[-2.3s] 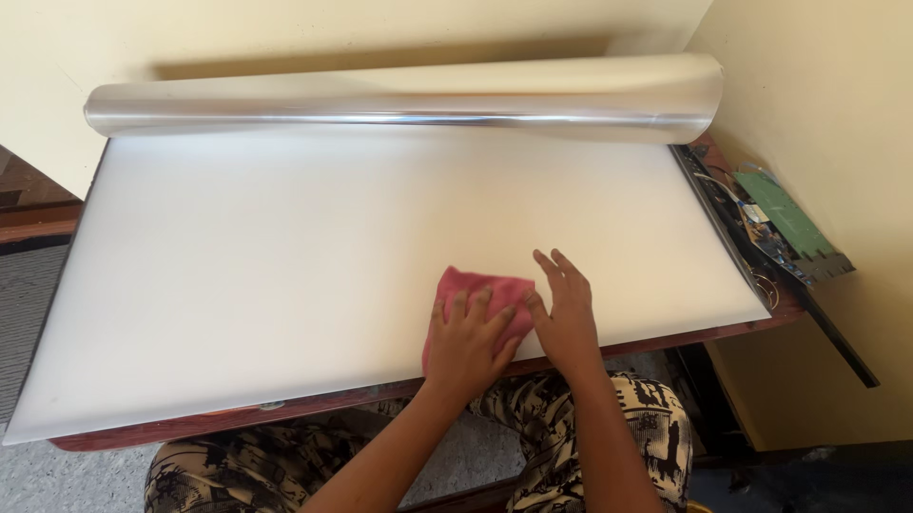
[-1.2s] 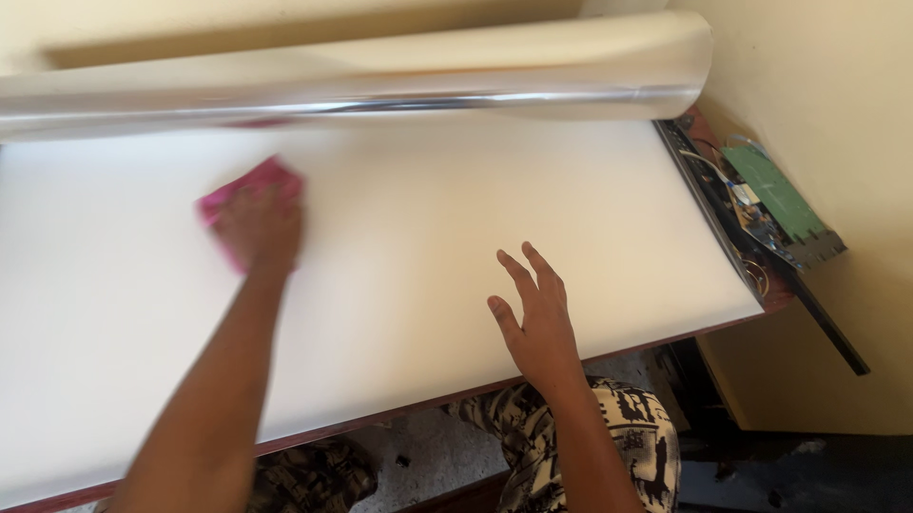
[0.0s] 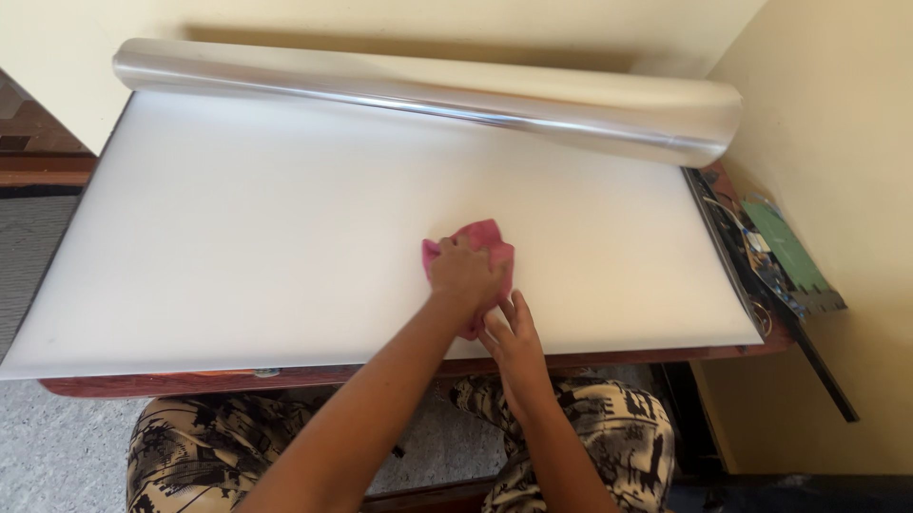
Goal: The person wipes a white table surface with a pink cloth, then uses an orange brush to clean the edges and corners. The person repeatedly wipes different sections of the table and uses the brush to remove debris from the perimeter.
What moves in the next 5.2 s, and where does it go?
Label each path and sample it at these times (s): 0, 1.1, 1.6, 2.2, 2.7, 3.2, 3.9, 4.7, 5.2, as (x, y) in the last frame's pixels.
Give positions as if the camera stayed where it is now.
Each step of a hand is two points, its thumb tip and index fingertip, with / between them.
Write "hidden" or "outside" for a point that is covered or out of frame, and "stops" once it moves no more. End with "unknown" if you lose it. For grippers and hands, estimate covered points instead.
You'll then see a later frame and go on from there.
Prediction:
pink cloth: (471, 268) (479, 263) (652, 290) (417, 179) (668, 235) (493, 294) (649, 278) (653, 287) (696, 345)
large translucent plastic film sheet: (428, 97) (428, 97) (428, 97) (428, 97) (428, 97) (428, 97) (440, 90) (445, 122) (439, 192)
left hand: (504, 261)/(482, 254) (447, 251)/(442, 233) (379, 247)/(371, 217) (374, 222)/(355, 194) (376, 221)/(363, 198) (376, 233)/(359, 207) (428, 83)/(417, 43) (397, 183)/(394, 131) (360, 256)/(352, 186)
right hand: (492, 312)/(516, 290) (475, 282)/(486, 253) (620, 301)/(631, 266) (392, 186)/(394, 159) (637, 227)/(650, 214) (465, 313)/(467, 268) (617, 290)/(625, 257) (628, 302)/(634, 267) (673, 334)/(704, 309)

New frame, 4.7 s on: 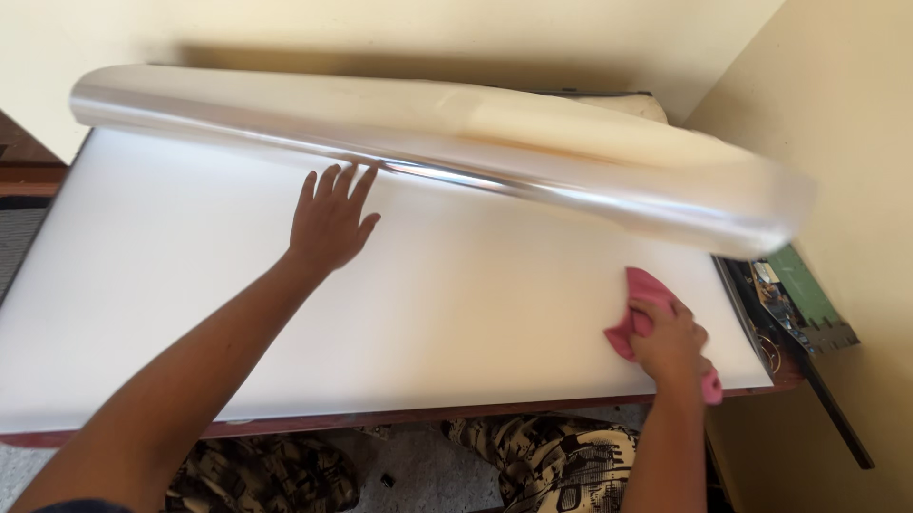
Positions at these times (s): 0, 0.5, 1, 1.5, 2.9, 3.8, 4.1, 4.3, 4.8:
pink cloth: (656, 328) (703, 392) (766, 432) (416, 345) (493, 314) (636, 329) (613, 327) (522, 300) (402, 285)
large translucent plastic film sheet: (428, 150) (421, 235) (344, 262) stops
left hand: (375, 218)/(370, 162) (331, 311)/(316, 240) (261, 424)/(247, 366) (265, 416)/(257, 374) (255, 417)/(241, 381) (261, 410)/(248, 374) (269, 407)/(253, 368) (265, 408)/(253, 369) (281, 415)/(283, 385)
right hand: (630, 343)/(635, 304) (678, 380)/(712, 351) (760, 448)/(787, 424) (390, 340)/(391, 308) (468, 341)/(485, 307) (592, 330)/(630, 303) (570, 323)/(603, 295) (484, 309)/(511, 274) (379, 317)/(384, 280)

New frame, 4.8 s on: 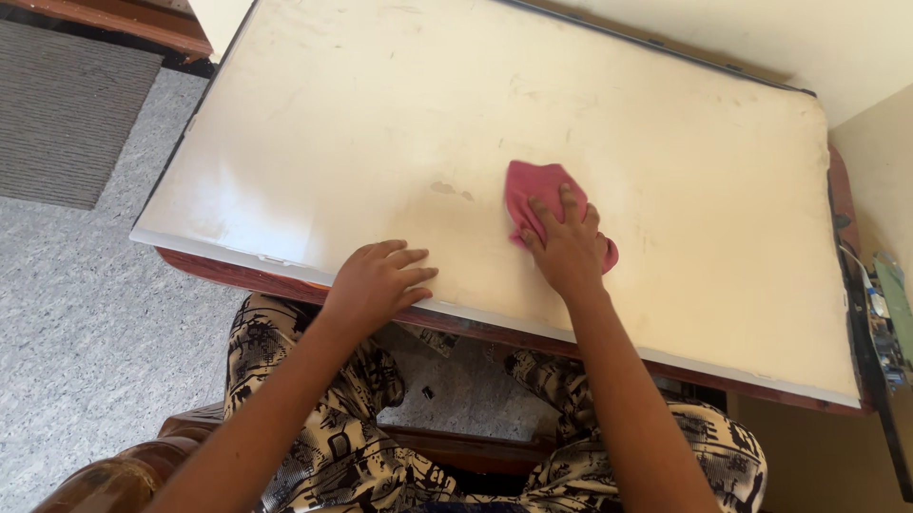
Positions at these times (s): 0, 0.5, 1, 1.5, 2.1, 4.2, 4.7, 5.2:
pink cloth: (551, 211) (611, 256) (549, 313) (644, 248) (442, 175) (568, 225) (568, 188) (734, 267)
large translucent plastic film sheet: (502, 178) (519, 173) (525, 114) (544, 31) (558, 65) hidden hidden (623, 106)
left hand: (432, 291)/(434, 268) (437, 290)/(460, 282) (467, 147)/(472, 150) (485, 3)/outside (479, 9)/(478, 29) unknown
right hand: (522, 234)/(533, 203) (604, 279)/(610, 253) (550, 354)/(549, 318) (600, 233)/(643, 213) (398, 189)/(400, 154) (531, 226)/(538, 190) (545, 201)/(547, 170) (694, 256)/(719, 248)

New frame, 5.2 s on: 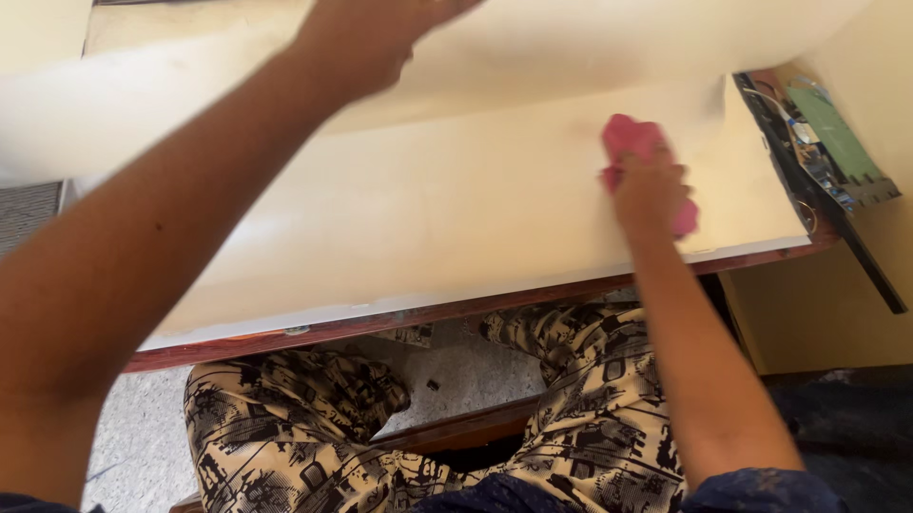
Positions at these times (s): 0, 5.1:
pink cloth: (645, 174) (526, 174)
large translucent plastic film sheet: (456, 60) (379, 68)
left hand: (402, 41)/outside (377, 77)/(383, 28)
right hand: (603, 178)/(625, 160) (498, 185)/(498, 137)

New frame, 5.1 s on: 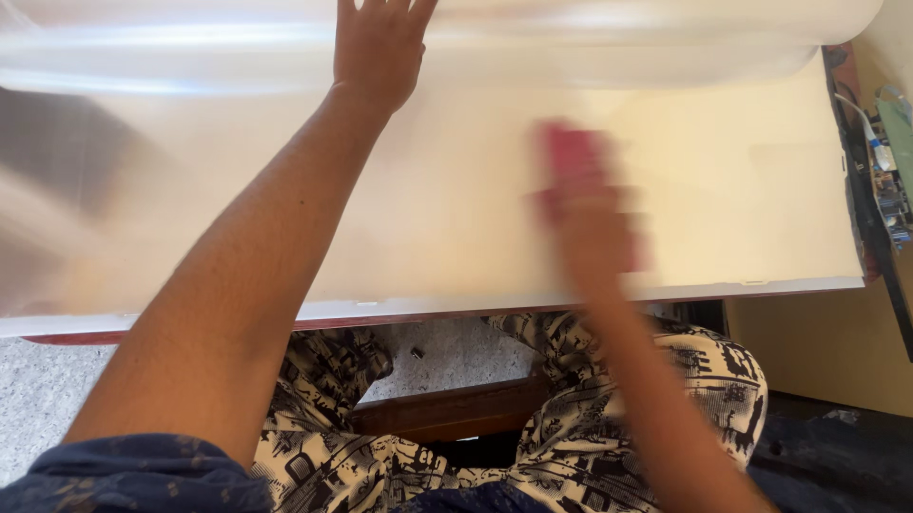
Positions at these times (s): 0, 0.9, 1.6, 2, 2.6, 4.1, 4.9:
pink cloth: (585, 192) (703, 138) (655, 30) (744, 108) (483, 76) (276, 136) (97, 202)
large translucent plastic film sheet: (421, 31) (454, 22) outside outside stops
left hand: (414, 40)/outside (442, 40)/outside (462, 59)/outside (466, 61)/outside (476, 59)/(482, 37) (322, 149)/(292, 117) (142, 185)/(122, 158)
right hand: (547, 199)/(559, 143) (675, 134)/(686, 119) (636, 36)/(640, 21) (722, 90)/(737, 79) (457, 101)/(471, 61) (493, 136)/(513, 95) (508, 138)/(530, 99)

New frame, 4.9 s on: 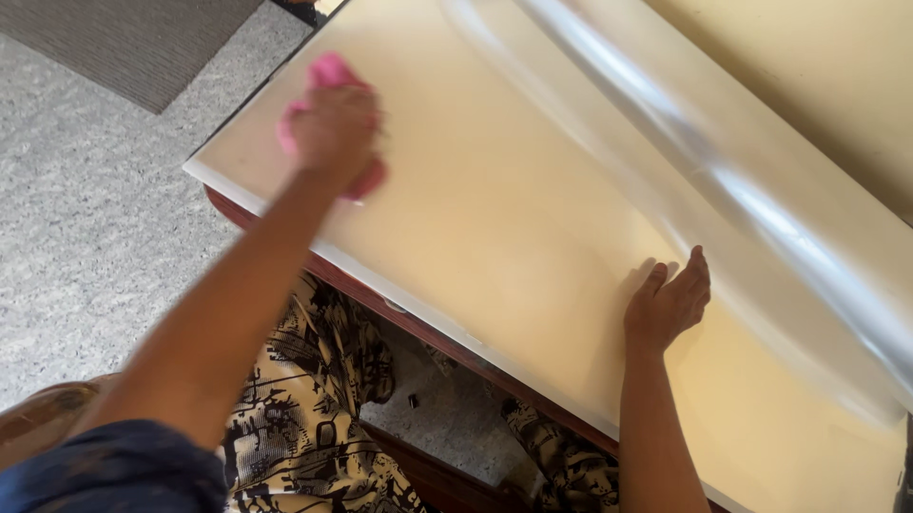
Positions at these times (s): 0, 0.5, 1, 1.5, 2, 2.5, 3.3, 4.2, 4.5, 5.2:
pink cloth: (332, 125) (418, 220) (419, 212) (291, 160) (521, 289) (558, 304) (706, 360) (509, 176) (522, 150) (857, 456)
left hand: (371, 133)/(371, 107) (453, 237)/(439, 198) (456, 236)/(459, 204) (331, 164)/(314, 142) (550, 311)/(559, 287) (549, 202)/(550, 219) (472, 231)/(473, 185) (467, 261)/(464, 201) (467, 260)/(463, 201) (471, 258)/(472, 209)
right hand: (661, 268)/(698, 251) (654, 285)/(688, 266) (568, 323)/(600, 291) (533, 308)/(559, 271) (569, 331)/(598, 297) (536, 268)/(574, 244) (688, 339)/(690, 334) (518, 176)/(517, 158) (483, 154)/(477, 133) (840, 410)/(855, 407)

